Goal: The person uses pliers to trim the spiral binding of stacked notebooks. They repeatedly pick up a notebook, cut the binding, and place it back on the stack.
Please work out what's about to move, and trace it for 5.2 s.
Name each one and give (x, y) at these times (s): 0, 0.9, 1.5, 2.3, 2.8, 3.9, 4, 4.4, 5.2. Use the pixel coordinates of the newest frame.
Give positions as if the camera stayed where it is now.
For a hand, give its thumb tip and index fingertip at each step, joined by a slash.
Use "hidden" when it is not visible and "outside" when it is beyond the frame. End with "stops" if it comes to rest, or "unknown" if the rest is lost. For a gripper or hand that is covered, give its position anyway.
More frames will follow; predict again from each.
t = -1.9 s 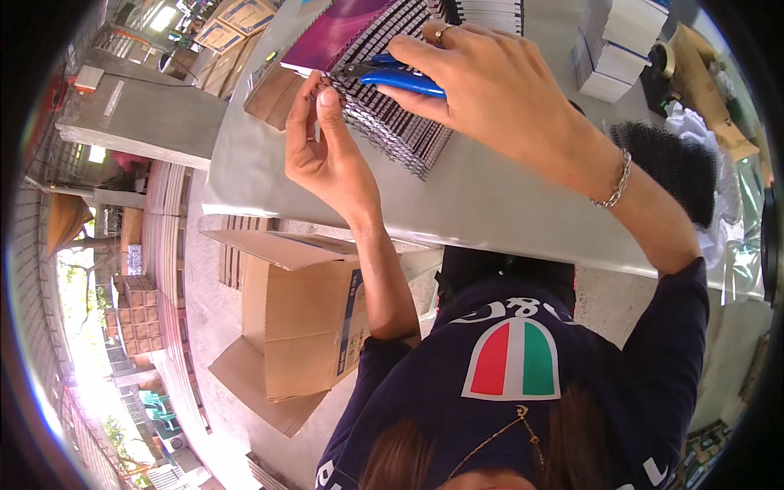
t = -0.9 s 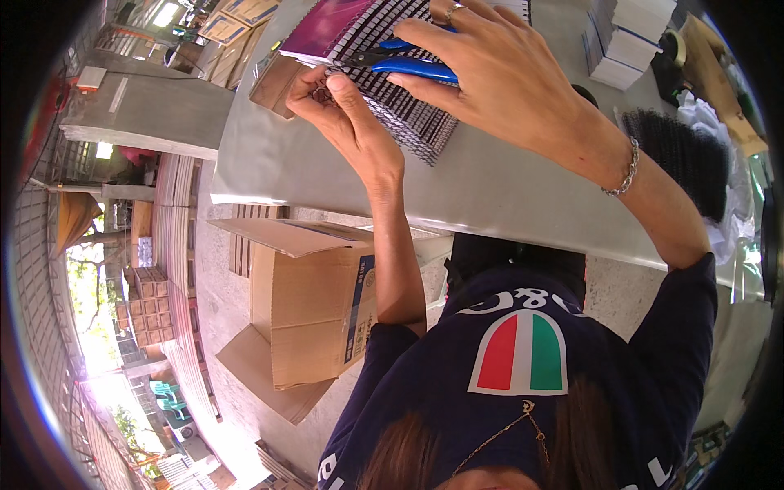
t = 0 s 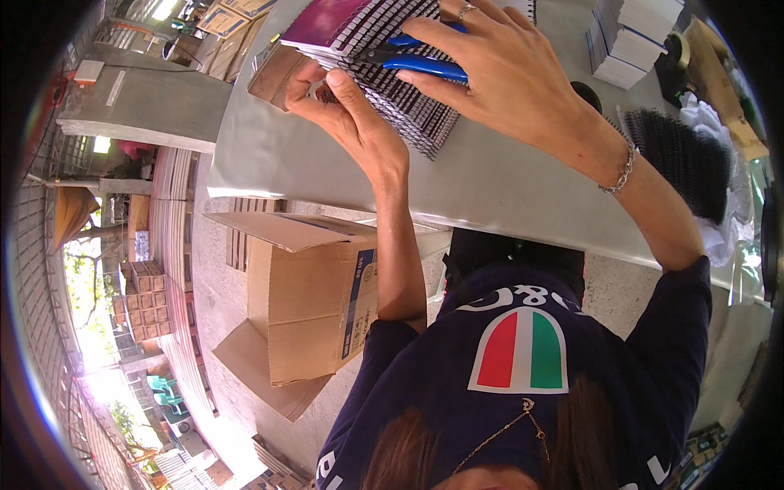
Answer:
blue-handled cutting pliers: (402, 58) (406, 64) (415, 71) (417, 76) (430, 79) (426, 87) (424, 90) (430, 93) (434, 98)
bunch of black spiral offcuts: (325, 93) (335, 93) (342, 102) (353, 103) (347, 108) (366, 114) (365, 115) (367, 117) (368, 123)
left hand: (330, 73)/(322, 63) (343, 79)/(340, 73) (345, 83)/(335, 73) (362, 88)/(356, 81) (350, 94)/(356, 89) (376, 100)/(366, 92) (374, 102)/(365, 93) (372, 107)/(363, 94) (369, 112)/(364, 103)
right hand: (412, 81)/(417, 28) (407, 76)/(418, 40) (420, 94)/(421, 41) (417, 91)/(428, 51) (431, 100)/(435, 54) (422, 100)/(434, 66) (426, 111)/(439, 85) (433, 113)/(435, 70) (436, 116)/(442, 77)

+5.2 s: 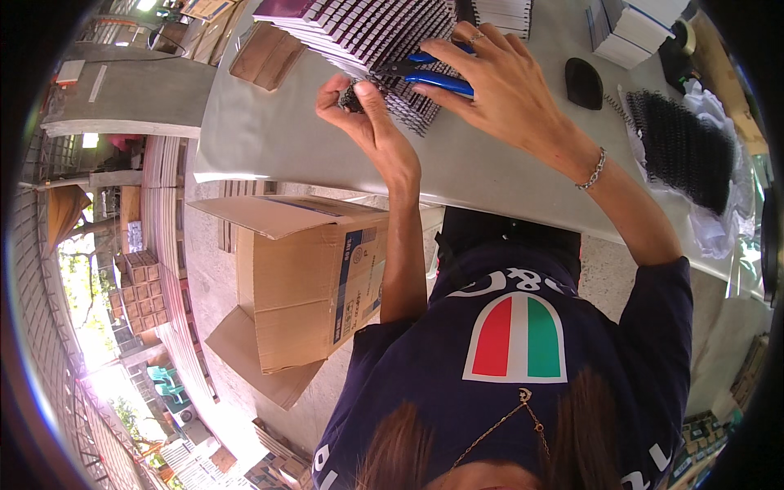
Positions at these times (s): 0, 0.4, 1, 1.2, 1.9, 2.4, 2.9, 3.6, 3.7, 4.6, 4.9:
blue-handled cutting pliers: (421, 71) (426, 76) (419, 76) (441, 71) (425, 78) (426, 83) (432, 84) (427, 88) (427, 89) (443, 92) (439, 95)
bunch of black spiral offcuts: (350, 99) (359, 98) (357, 101) (351, 101) (359, 103) (369, 104) (368, 108) (373, 109) (369, 110) (375, 113) (377, 114)
left hand: (351, 88)/(347, 79) (366, 85)/(363, 79) (361, 87)/(360, 81) (353, 90)/(355, 84) (370, 90)/(362, 83) (381, 90)/(374, 84) (376, 95)/(361, 86) (386, 95)/(376, 87) (381, 97)/(372, 91) (385, 102)/(376, 94) (385, 105)/(366, 96)
right hand: (424, 91)/(430, 49) (420, 95)/(438, 71) (421, 98)/(434, 69) (435, 92)/(446, 58) (422, 101)/(435, 71) (425, 100)/(432, 68) (432, 103)/(439, 64) (428, 105)/(434, 74) (429, 111)/(438, 86) (440, 112)/(448, 80) (439, 117)/(444, 78)

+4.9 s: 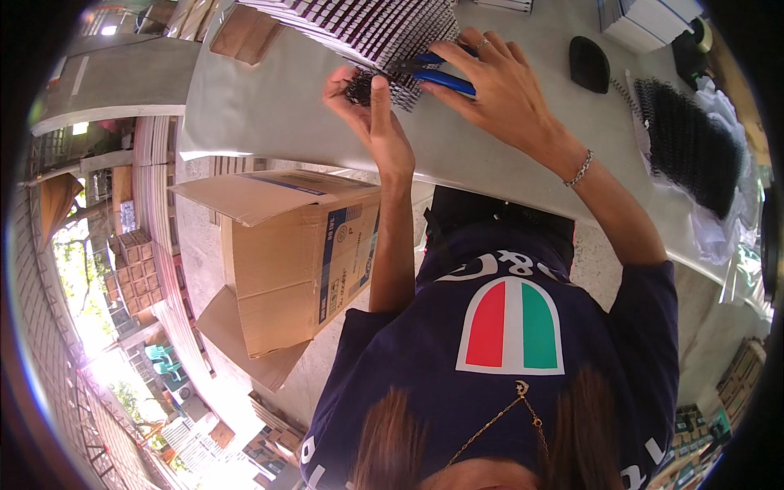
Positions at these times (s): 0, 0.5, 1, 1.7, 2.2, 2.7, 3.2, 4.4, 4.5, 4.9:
blue-handled cutting pliers: (429, 69) (433, 72) (434, 71) (441, 72) (436, 78) (434, 77) (434, 79) (458, 82) (454, 83) (441, 83)
bunch of black spiral offcuts: (359, 88) (361, 90) (370, 93) (371, 94) (373, 98) (381, 98) (381, 101) (376, 103) (373, 101) (387, 105)
left hand: (368, 79)/(347, 69) (373, 79)/(363, 69) (387, 81)/(370, 71) (387, 84)/(364, 73) (385, 84)/(375, 76) (399, 86)/(383, 78) (395, 87)/(384, 80) (381, 90)/(378, 80) (384, 88)/(374, 79) (408, 93)/(389, 83)
right hand: (428, 92)/(435, 49) (429, 92)/(439, 64) (432, 89)/(436, 50) (439, 93)/(446, 54) (433, 98)/(442, 68) (436, 96)/(440, 58) (436, 97)/(439, 61) (449, 98)/(461, 70) (452, 101)/(462, 69) (440, 102)/(445, 67)

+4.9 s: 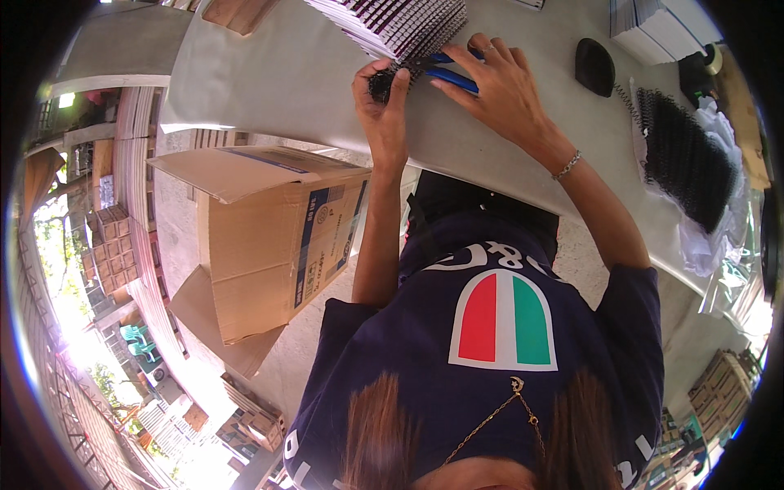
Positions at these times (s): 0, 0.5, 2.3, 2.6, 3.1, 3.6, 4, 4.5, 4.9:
bunch of black spiral offcuts: (381, 85) (381, 83) (392, 95) (395, 91) (397, 93) (393, 91) (401, 92) (402, 92) (408, 92)
left hand: (405, 74)/(386, 62) (399, 70)/(389, 62) (412, 79)/(390, 71) (411, 80)/(395, 71) (414, 84)/(395, 72) (409, 83)/(389, 71) (415, 85)/(399, 75) (424, 91)/(393, 74) (424, 91)/(402, 75)
right hand: (437, 86)/(446, 51) (437, 85)/(445, 49) (445, 91)/(453, 60) (440, 90)/(452, 67) (446, 93)/(455, 67) (450, 93)/(462, 70) (444, 92)/(453, 69) (450, 95)/(457, 69) (446, 92)/(458, 74)

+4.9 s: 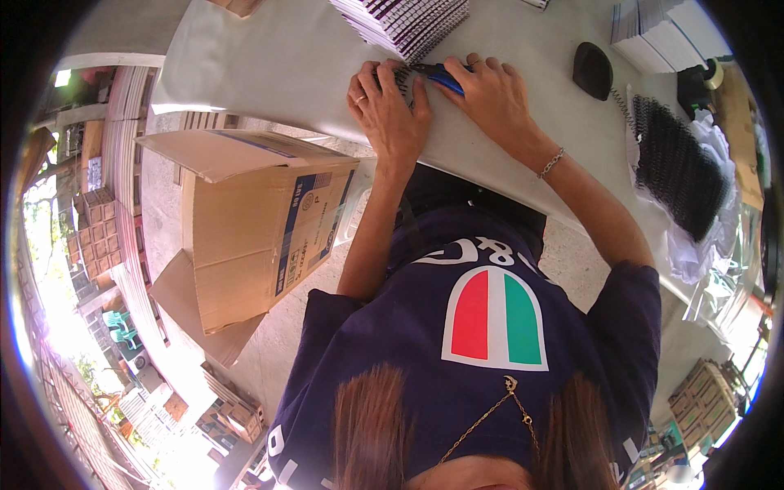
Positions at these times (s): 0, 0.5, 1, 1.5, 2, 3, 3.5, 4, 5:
blue-handled cutting pliers: (439, 73) (509, 56) (522, 64) (522, 64) (522, 64) (514, 62) outside outside outside
bunch of black spiral offcuts: (402, 82) (443, 92) (456, 115) (484, 89) hidden hidden hidden hidden hidden
left hand: (417, 83)/(397, 65) (461, 94)/(447, 75) (419, 93)/(410, 70) (429, 99)/(413, 74) (441, 105)/(428, 80) (280, 35)/(270, 24) outside outside outside
right hand: (440, 84)/(453, 68) (492, 87)/(511, 44) (441, 140)/(434, 100) (470, 93)/(476, 80) unknown

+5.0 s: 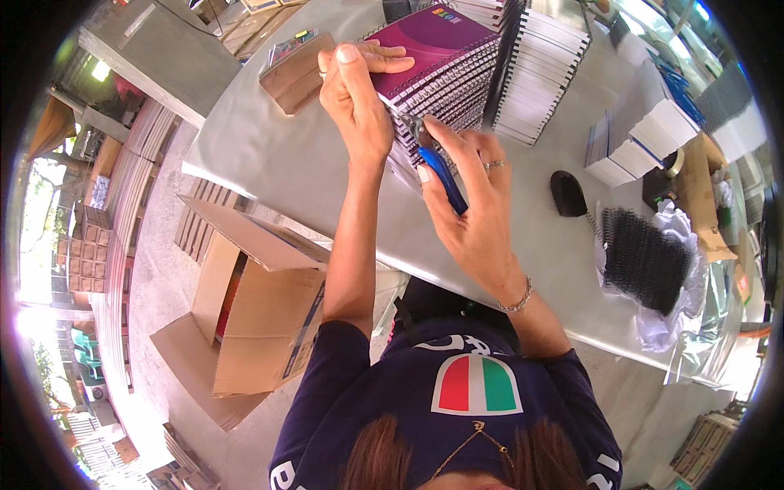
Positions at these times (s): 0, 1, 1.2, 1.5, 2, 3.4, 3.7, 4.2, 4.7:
blue-handled cutting pliers: (435, 156) (448, 151) (434, 154) (424, 147) (437, 157) (432, 164) (438, 163) (423, 175) (435, 174)
left hand: (339, 48)/(406, 57) (335, 46)/(408, 56) (329, 49)/(393, 57) (325, 52)/(390, 57) (326, 50)/(385, 57) (320, 51)/(379, 61) (316, 50)/(371, 60) (320, 46)/(362, 55) (317, 44)/(365, 52)
right hand: (423, 177)/(430, 122) (438, 170)/(449, 125) (429, 170)/(434, 127) (417, 169)/(424, 132) (430, 175)/(434, 133) (417, 181)/(424, 142) (423, 182)/(432, 145) (412, 189)/(416, 150) (416, 188)/(425, 151)

